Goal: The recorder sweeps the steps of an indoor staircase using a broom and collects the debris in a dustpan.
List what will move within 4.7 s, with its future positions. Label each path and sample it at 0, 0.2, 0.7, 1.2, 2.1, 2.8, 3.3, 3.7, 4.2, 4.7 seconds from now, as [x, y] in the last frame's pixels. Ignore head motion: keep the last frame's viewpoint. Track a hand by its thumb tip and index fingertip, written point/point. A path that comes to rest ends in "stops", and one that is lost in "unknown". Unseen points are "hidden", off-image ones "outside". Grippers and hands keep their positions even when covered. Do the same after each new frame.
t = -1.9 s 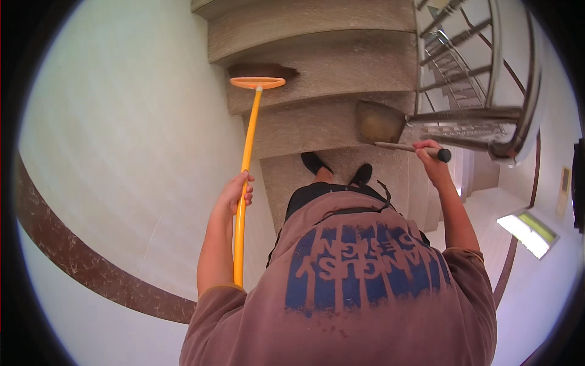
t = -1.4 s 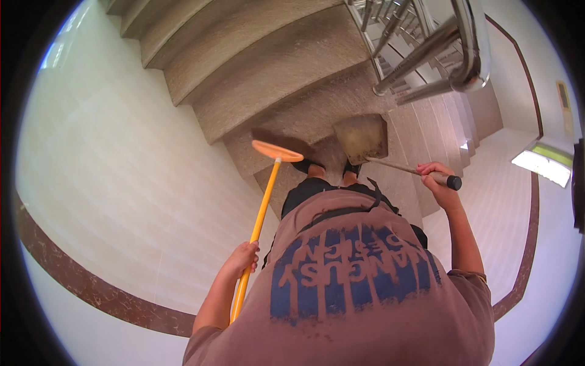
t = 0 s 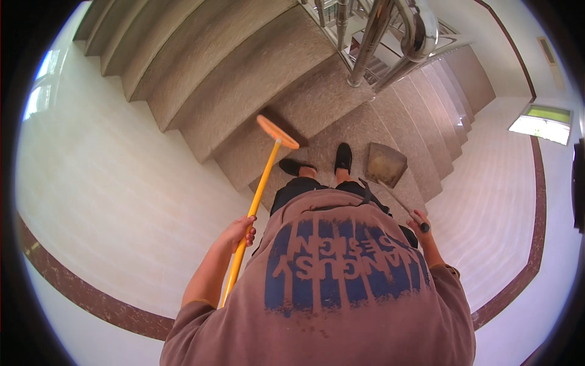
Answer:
orange broom with yellow handle: [264, 178] [282, 169] [278, 180] [245, 218] [256, 245] [262, 241] [341, 168] [333, 162] [316, 223] [367, 202]
long-handled metal dustpan: [385, 166] [385, 165] [381, 164] [382, 162] [380, 158] [408, 151] [418, 130] [409, 125] [402, 125] [401, 125]
left hand: [253, 216]/[255, 220] [270, 205]/[270, 208] [280, 209]/[281, 212] [256, 248]/[262, 248] [271, 275]/[276, 274] [268, 271]/[274, 270] [336, 210]/[339, 211] [336, 194]/[340, 197] [322, 247]/[326, 250] [364, 243]/[369, 245]
right hand: [408, 221]/[413, 212] [409, 227]/[414, 215] [425, 220]/[422, 211] [420, 216]/[418, 205] [432, 207]/[437, 202] [471, 201]/[475, 195] [470, 158]/[471, 156] [465, 146]/[464, 147] [454, 146]/[453, 146] [451, 130]/[452, 120]

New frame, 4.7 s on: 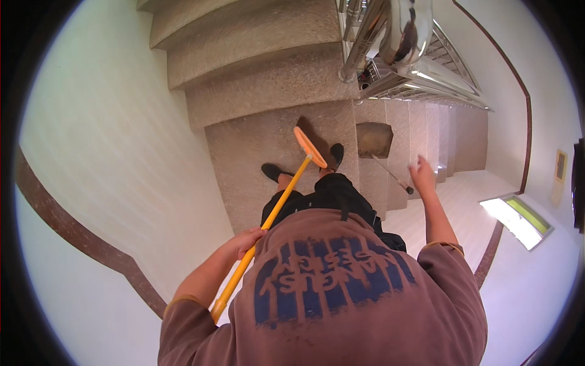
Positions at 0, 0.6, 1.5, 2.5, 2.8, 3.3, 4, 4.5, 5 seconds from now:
orange broom with yellow handle: [287, 192] [311, 176] [233, 193] [223, 208] [243, 249] [225, 256] [248, 265] [262, 252] [215, 222]
left hand: [266, 230]/[271, 233] [308, 198]/[307, 203] [242, 212]/[247, 214] [232, 220]/[236, 223] [253, 261]/[256, 263] [244, 277]/[245, 278] [270, 293]/[270, 295] [277, 279]/[276, 278] [229, 245]/[229, 246]
right hand: [412, 168]/[419, 159] outside outside outside outside outside outside outside outside

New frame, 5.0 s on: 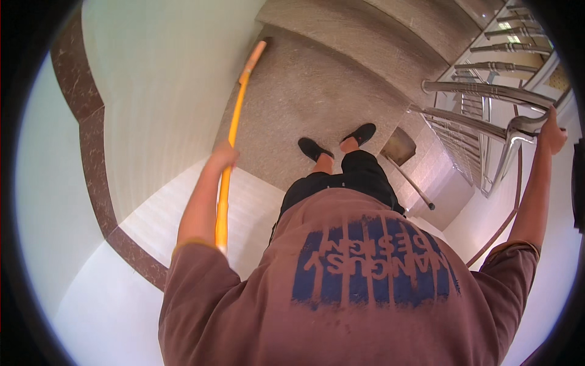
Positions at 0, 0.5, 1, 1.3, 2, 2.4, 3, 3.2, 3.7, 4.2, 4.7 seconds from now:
orange broom with yellow handle: [236, 117] [302, 154] [262, 100] [275, 134] [269, 118] [255, 111] [239, 151] [228, 153] [313, 154] [322, 118] [377, 129]
left hand: [236, 153]/[234, 154] [277, 197]/[274, 190] [248, 144]/[247, 140] [259, 179]/[257, 174] [270, 160]/[269, 163] [263, 125]/[270, 130] [260, 158]/[268, 155] [239, 153]/[244, 148] [328, 143]/[327, 133] [351, 92]/[350, 82] [389, 108]/[394, 103]
right hand: [549, 106]/[558, 129] [548, 106]/[559, 129] [548, 104]/[559, 129] [549, 107]/[560, 130] [549, 107]/[560, 131] [487, 75]/[487, 55] outside outside [219, 3]/[220, 4] [210, 18]/[211, 21] [225, 33]/[226, 36]

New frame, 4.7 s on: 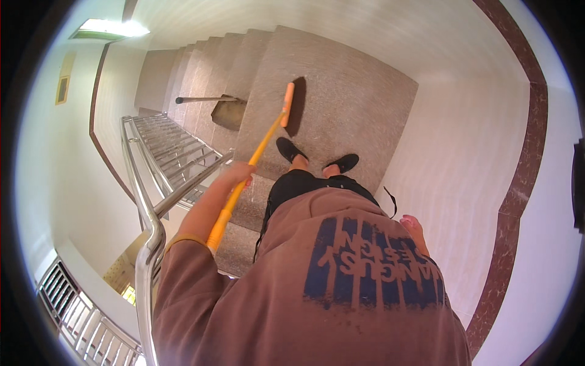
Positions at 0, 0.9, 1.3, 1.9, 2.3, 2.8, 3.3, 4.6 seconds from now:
orange broom with yellow handle: [262, 145] [245, 135] [279, 90] [268, 115] [264, 130] [247, 152] [225, 159] [281, 123]
left hand: [258, 169]/[254, 174] [242, 162]/[240, 167] [274, 116]/[280, 122] [274, 139]/[282, 142] [269, 169]/[274, 174] [256, 171]/[258, 179] [239, 194]/[241, 201] [281, 149]/[281, 158]
right hand: [402, 221]/[402, 216] [391, 206]/[390, 204] [408, 166]/[409, 163] [418, 78]/[417, 78] [384, 76]/[384, 74] [379, 93]/[380, 92] [376, 90]/[377, 87] [398, 103]/[399, 102]

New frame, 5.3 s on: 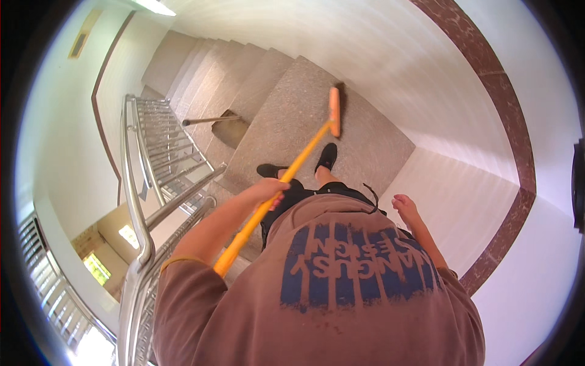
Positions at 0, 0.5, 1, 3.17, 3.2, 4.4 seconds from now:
orange broom with yellow handle: [304, 156] [361, 167] [250, 117] [267, 192] [266, 192] [274, 124]
left hand: [289, 186]/[286, 191] [358, 174]/[351, 177] [253, 136]/[250, 145] [293, 197]/[294, 203] [290, 198]/[291, 203] [280, 136]/[282, 138]
right hand: [393, 201]/[393, 198] [399, 242]/[400, 240] [402, 201]/[402, 198] [332, 33]/[329, 30] [331, 32]/[328, 28] unknown

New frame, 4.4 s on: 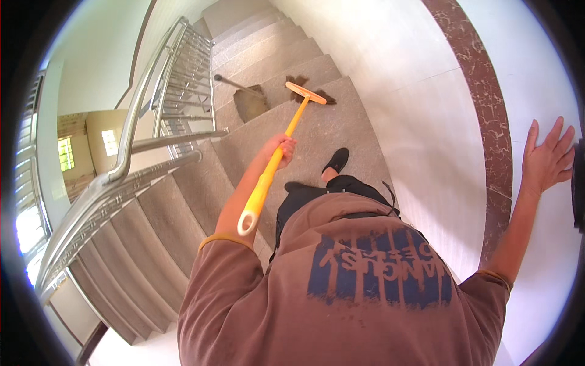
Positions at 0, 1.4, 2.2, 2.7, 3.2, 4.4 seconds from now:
orange broom with yellow handle: [292, 125] [276, 56] [326, 42] stops
left hand: [292, 139]/[292, 142] [280, 60]/[278, 61] [347, 32]/[352, 38] [350, 25]/[352, 35] [349, 20]/[352, 36] [244, 172]/[244, 174]

